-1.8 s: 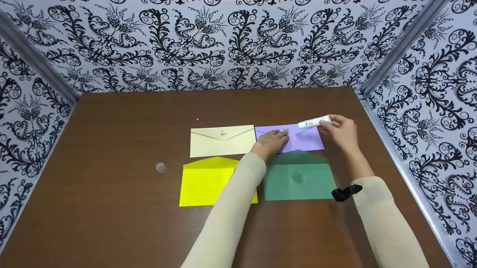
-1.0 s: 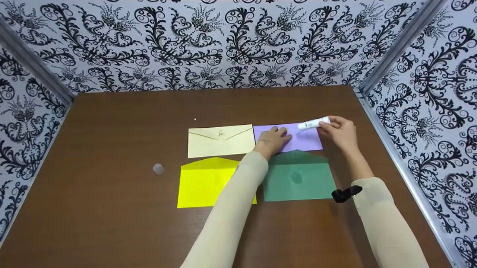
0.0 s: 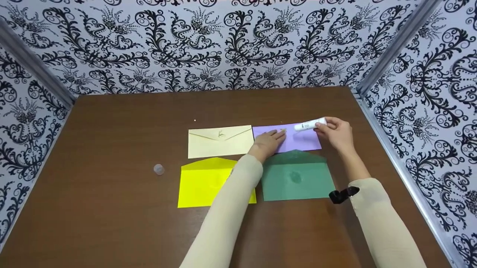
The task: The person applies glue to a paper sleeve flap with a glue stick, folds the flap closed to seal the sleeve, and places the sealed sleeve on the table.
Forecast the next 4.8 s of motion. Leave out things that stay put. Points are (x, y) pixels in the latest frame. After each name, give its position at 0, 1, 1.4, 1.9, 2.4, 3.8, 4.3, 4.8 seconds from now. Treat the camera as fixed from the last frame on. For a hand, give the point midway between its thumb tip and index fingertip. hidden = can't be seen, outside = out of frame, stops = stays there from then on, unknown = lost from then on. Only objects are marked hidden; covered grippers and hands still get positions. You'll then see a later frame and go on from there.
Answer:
white glue stick: (310, 124) (310, 125) (308, 124) (303, 130) (295, 135) (227, 166) (221, 169) (222, 170)
left hand: (283, 141) (271, 130) (259, 135) (228, 154) (202, 187) (203, 193) stops
right hand: (321, 124) (321, 124) (320, 124) (313, 128) (304, 132) (229, 164) (219, 168) (220, 167)

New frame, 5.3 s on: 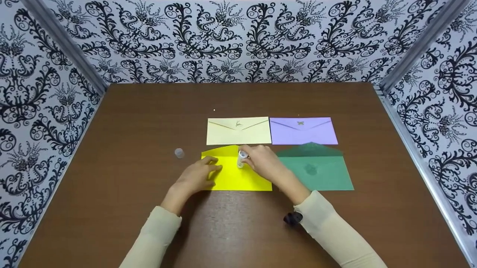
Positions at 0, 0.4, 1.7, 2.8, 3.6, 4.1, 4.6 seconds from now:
white glue stick: (242, 159) (240, 162) (233, 156) (237, 163) (229, 160) (236, 156) (241, 160)
right hand: (241, 157) (238, 161) (231, 153) (235, 162) (227, 159) (235, 154) (240, 160)

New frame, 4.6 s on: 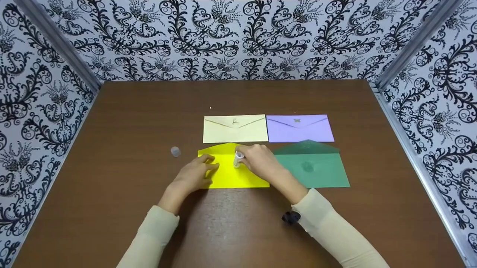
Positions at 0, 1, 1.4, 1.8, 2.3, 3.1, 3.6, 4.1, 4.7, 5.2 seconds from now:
white glue stick: (238, 159) (227, 158) (232, 155) (238, 156) (237, 161) (251, 152) (262, 150) (269, 147) stops
left hand: (217, 175) (216, 175) (217, 176) (216, 176) (217, 176) (216, 176) (215, 174) (227, 161) (235, 166) (235, 168)
right hand: (237, 158) (225, 156) (231, 153) (237, 155) (235, 160) (256, 153) (270, 150) (277, 149) stops

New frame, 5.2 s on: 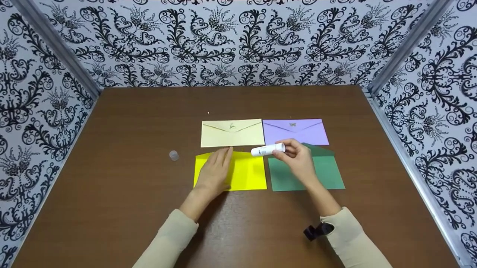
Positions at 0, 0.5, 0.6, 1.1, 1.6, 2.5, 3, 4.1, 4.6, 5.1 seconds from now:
white glue stick: (268, 150) (268, 150) (269, 149) (269, 149) (272, 149) (279, 148) (283, 148) (307, 150) (316, 154) (319, 159)
left hand: (232, 170) (233, 176) (232, 176) (231, 179) (234, 185) (236, 176) (236, 176) (270, 176) (288, 180) (290, 184)
right hand: (276, 151) (276, 151) (276, 151) (277, 151) (280, 150) (287, 150) (292, 148) (315, 152) (325, 155) (324, 158)

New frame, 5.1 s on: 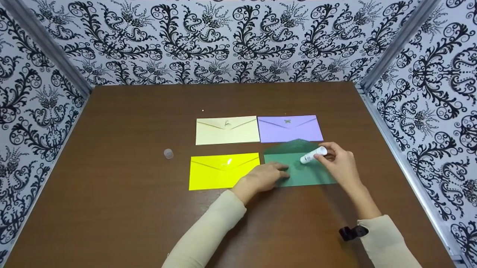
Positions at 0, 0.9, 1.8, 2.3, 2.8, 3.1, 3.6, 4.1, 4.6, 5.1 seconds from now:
white glue stick: (314, 155) (306, 158) (300, 154) (309, 154) (311, 159) (306, 161) (299, 158) (300, 154) (307, 154) (310, 159)
right hand: (319, 154) (306, 158) (301, 151) (310, 154) (311, 159) (307, 160) (300, 156) (301, 151) (308, 154) (310, 160)

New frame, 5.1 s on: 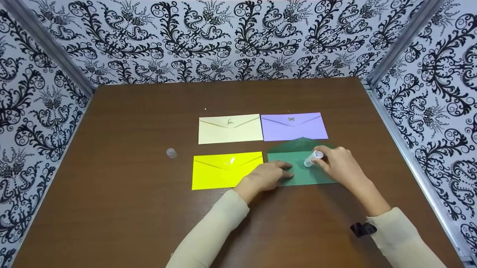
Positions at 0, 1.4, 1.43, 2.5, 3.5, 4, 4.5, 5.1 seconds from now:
white glue stick: (314, 158) (310, 155) (310, 155) (301, 155) (313, 157) (308, 160) (302, 157) (310, 154)
right hand: (314, 159) (310, 155) (311, 155) (301, 154) (314, 157) (309, 159) (302, 155) (312, 155)

